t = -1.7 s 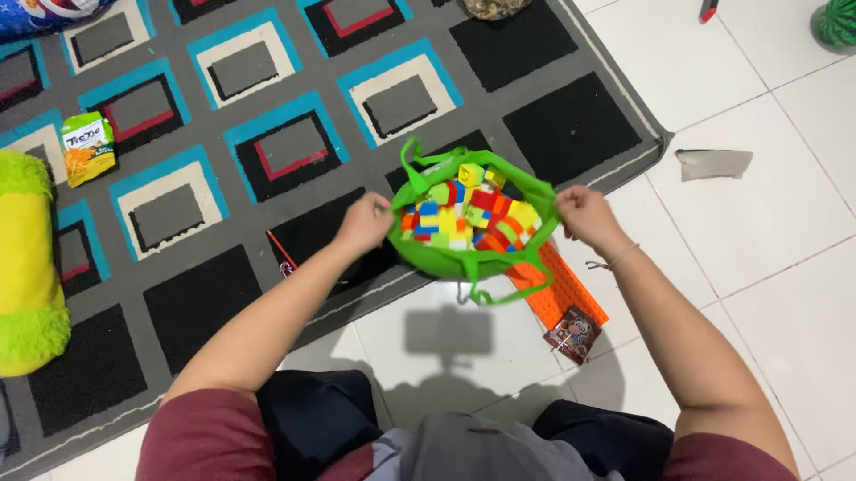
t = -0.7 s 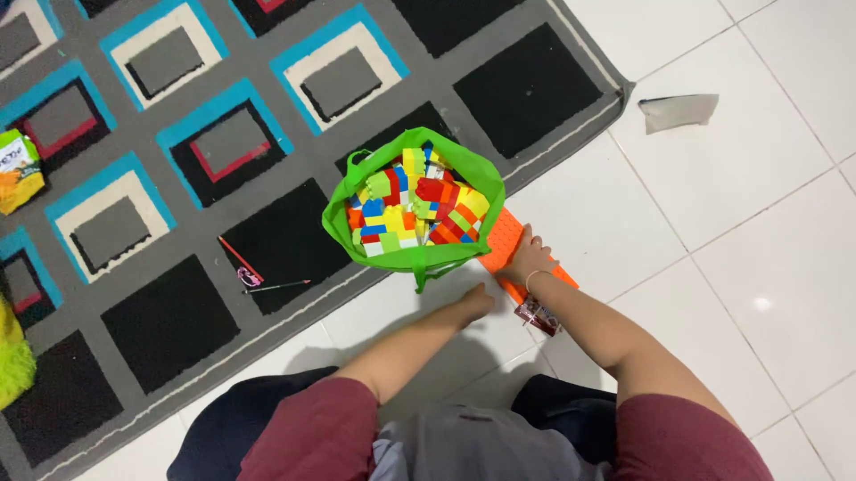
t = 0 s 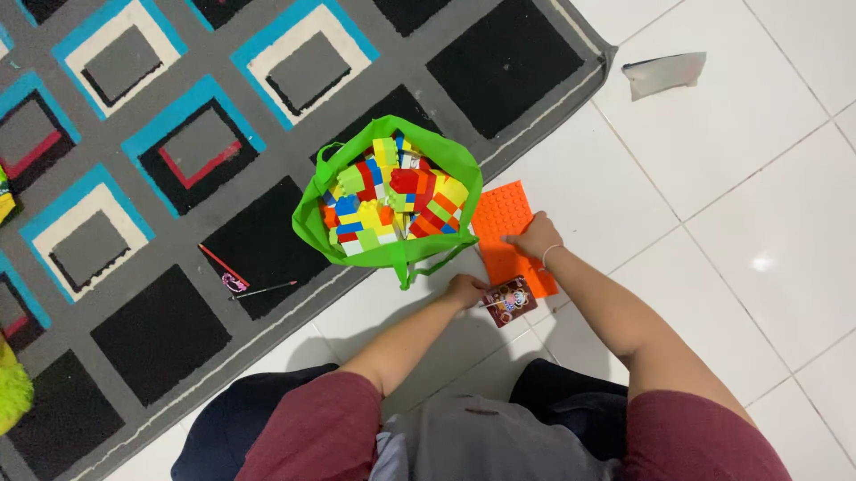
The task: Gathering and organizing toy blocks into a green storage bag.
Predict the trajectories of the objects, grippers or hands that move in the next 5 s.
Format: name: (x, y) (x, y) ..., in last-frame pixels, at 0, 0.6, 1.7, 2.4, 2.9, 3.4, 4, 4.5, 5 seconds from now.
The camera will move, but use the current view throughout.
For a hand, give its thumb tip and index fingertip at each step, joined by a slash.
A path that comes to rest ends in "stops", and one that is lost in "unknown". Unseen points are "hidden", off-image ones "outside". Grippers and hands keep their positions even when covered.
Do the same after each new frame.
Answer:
green fabric bag of toy blocks: (388, 195) (388, 195) (437, 225) (431, 225) (432, 223) (428, 235) (456, 207) (442, 219) (445, 220)
orange toy baseplate: (512, 240) (607, 137) (413, 241) (412, 227) (417, 223) (415, 237) (440, 221) (424, 232) (421, 233)
brown snack wrapper: (508, 301) (486, 324) (512, 319) stops
left hand: (489, 291)/(490, 287) (509, 296)/(505, 288) (369, 204)/(374, 195) (373, 213)/(372, 200) (383, 249)/(374, 235) (399, 261)/(400, 245) (480, 233)/(485, 189) (455, 254)/(469, 212) (459, 251)/(469, 210)
right hand: (500, 240)/(537, 224) (637, 133)/(637, 104) (422, 193)/(424, 185) (414, 177)/(412, 166) (413, 169)/(414, 161) (414, 163)/(418, 155) (537, 190)/(529, 214) (536, 225)/(558, 256) (533, 163)/(538, 174)

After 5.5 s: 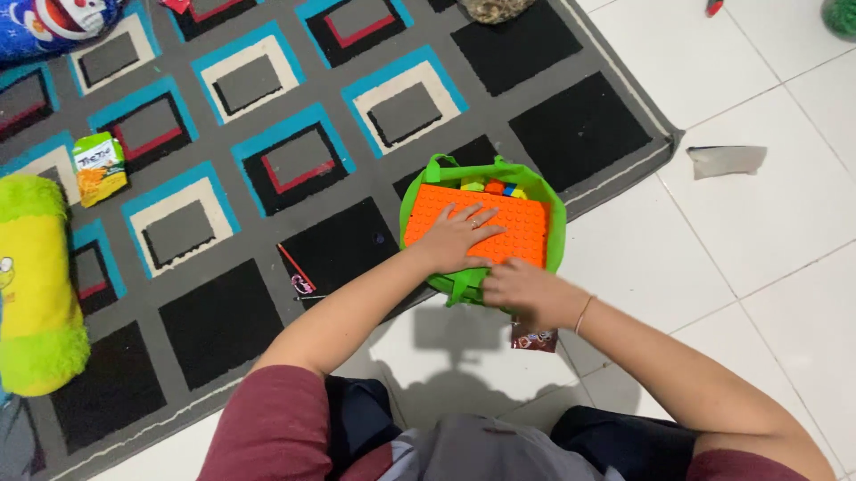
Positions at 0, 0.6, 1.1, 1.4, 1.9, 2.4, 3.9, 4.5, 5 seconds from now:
green fabric bag of toy blocks: (483, 230) (485, 242) (492, 245) (495, 241) (497, 238) (476, 242) (491, 244) stops
left hand: (489, 266)/(499, 230) (472, 247)/(496, 233) (481, 219)/(493, 236) (478, 214)/(491, 227) (510, 237)/(500, 205) (493, 240)/(505, 214) (491, 252)/(498, 215) (457, 212)/(447, 217) (441, 278)/(435, 273)
right hand: (508, 321)/(490, 298) (495, 235)/(509, 235) (513, 164)/(514, 154) (496, 173)/(499, 176) (545, 268)/(563, 270) (497, 238)/(497, 233) (510, 219)/(486, 218) (520, 218)/(507, 230) (542, 180)/(542, 185)

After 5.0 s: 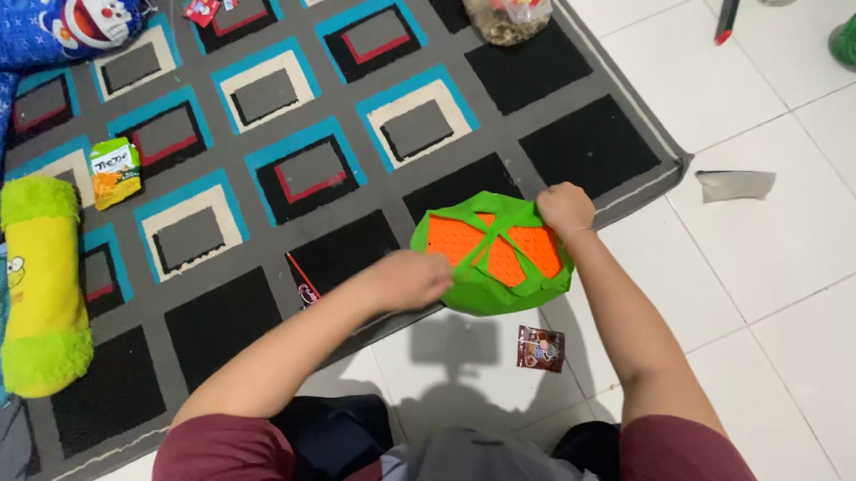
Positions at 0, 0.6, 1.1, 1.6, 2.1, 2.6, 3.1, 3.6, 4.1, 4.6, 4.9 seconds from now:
green fabric bag of toy blocks: (492, 254) (494, 254) (504, 275) (508, 249) (489, 241) (483, 251) stops
orange toy baseplate: (492, 249) (492, 249) (492, 249) (512, 246) (492, 241) (497, 251) stops
left hand: (447, 290)/(441, 285) (439, 191)/(444, 207) (486, 290)/(510, 231) (489, 243)/(485, 233) (475, 244)/(461, 240) (456, 265)/(449, 261) (498, 239)/(483, 233) (494, 236)/(462, 165) (495, 264)/(485, 257) (489, 275)/(496, 274) (489, 241)/(488, 250)
right hand: (545, 193)/(545, 198) (538, 218)/(531, 219) (491, 282)/(514, 253) (498, 241)/(496, 229) (502, 235)/(499, 216) (510, 230)/(509, 231) (493, 261)/(496, 249) (490, 258)/(503, 260) (496, 253)/(504, 248) (513, 238)/(514, 235) (535, 240)/(531, 251)

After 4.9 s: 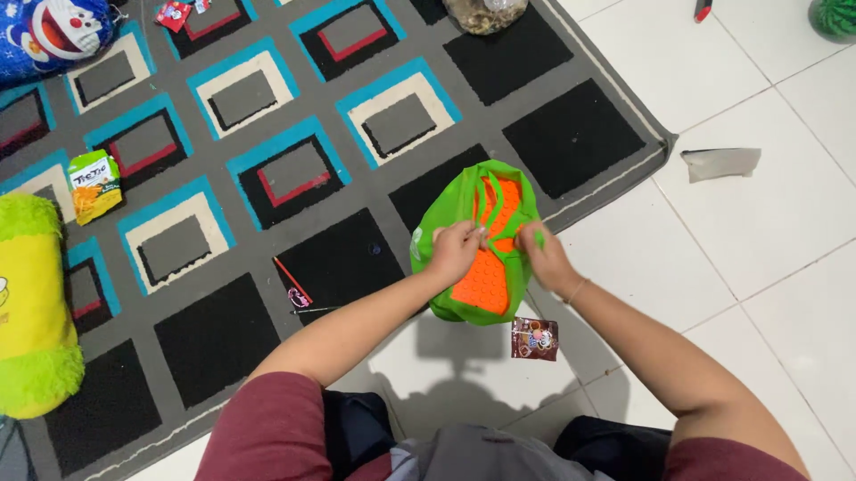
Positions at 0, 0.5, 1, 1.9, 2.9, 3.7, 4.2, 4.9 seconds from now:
green fabric bag of toy blocks: (477, 243) (473, 247) (472, 249) (467, 248) (523, 229) stops
left hand: (481, 229)/(480, 239) (493, 256)/(494, 241) (477, 235)/(477, 254) (475, 261)/(466, 245) (452, 246)/(429, 198) outside outside outside
right hand: (526, 228)/(523, 239) (447, 253)/(446, 258) (491, 246)/(481, 229) (484, 256)/(481, 240) (501, 246)/(491, 243) outside outside outside

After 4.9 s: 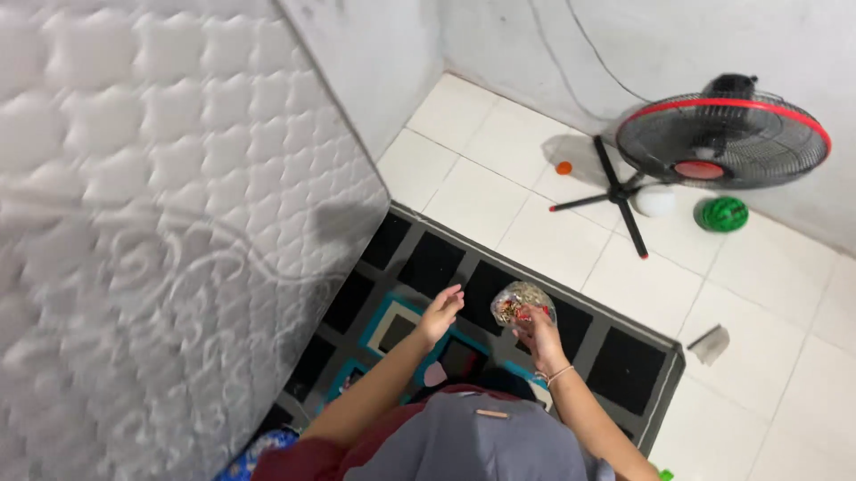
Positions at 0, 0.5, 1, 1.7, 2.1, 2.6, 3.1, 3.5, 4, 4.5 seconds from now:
small orange ball: (563, 168) (563, 168) (563, 168) hidden hidden hidden hidden (478, 320) (502, 346) (471, 436)
thin white plastic stick: hidden hidden hidden (441, 169) (445, 163) (457, 178) (456, 222) (456, 269) (496, 336) (566, 453)
left hand: (460, 300)/(460, 285) (479, 234)/(480, 231) (474, 219)/(473, 221) (455, 206)/(455, 211) (451, 205)/(452, 211) (454, 216)/(455, 221) (454, 262)/(457, 268) (457, 260)/(459, 277) (517, 279)/(519, 283) (536, 447)/(548, 458)
right hand: (531, 309)/(523, 306) (517, 246)/(517, 246) (501, 224)/(514, 223) (490, 210)/(495, 210) (466, 187)/(467, 172) (473, 213)/(476, 208) (452, 274)/(460, 277) (460, 314)/(466, 321) (492, 326)/(490, 328) (505, 429)/(502, 431)

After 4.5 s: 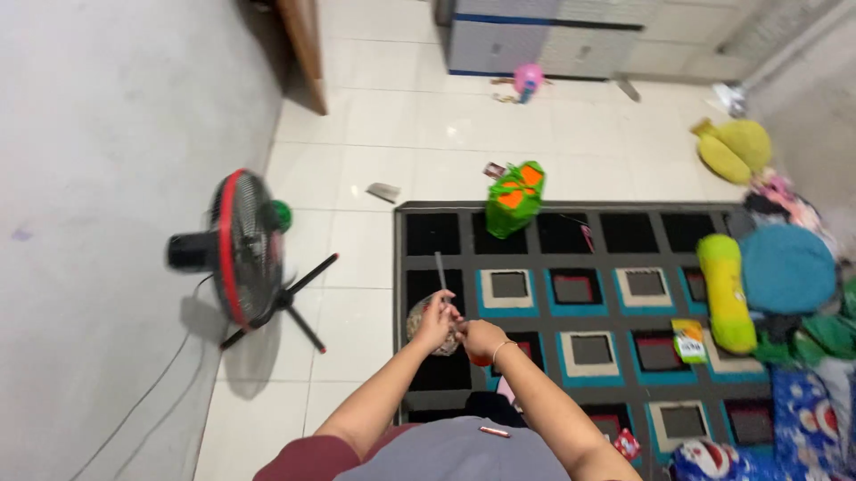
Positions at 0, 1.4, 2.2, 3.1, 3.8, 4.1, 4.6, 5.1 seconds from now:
small orange ball: (479, 359) (663, 36) outside (554, 25) (542, 59) (545, 54) (560, 24) (567, 23)
thin white plastic stick: (443, 283) (630, 56) (602, 10) (537, 45) (537, 80) (536, 63) (571, 50) (576, 8)
white embossed cabinet door: (593, 53) (593, 53) (593, 53) (558, 38) (565, 37) (585, 27) stops
left hand: (451, 305)/(453, 292) (624, 76)/(624, 83) (590, 37)/(589, 40) (535, 57)/(535, 62) (528, 80)/(526, 83) (533, 76)/(531, 83) (549, 57)/(546, 51) (551, 54)/(549, 41)
right hand: (457, 338)/(459, 338) (638, 80)/(633, 78) (598, 14)/(592, 17) (537, 72)/(534, 71) (533, 89)/(533, 86) (540, 93)/(542, 95) (555, 52)/(553, 54) (562, 23)/(561, 26)

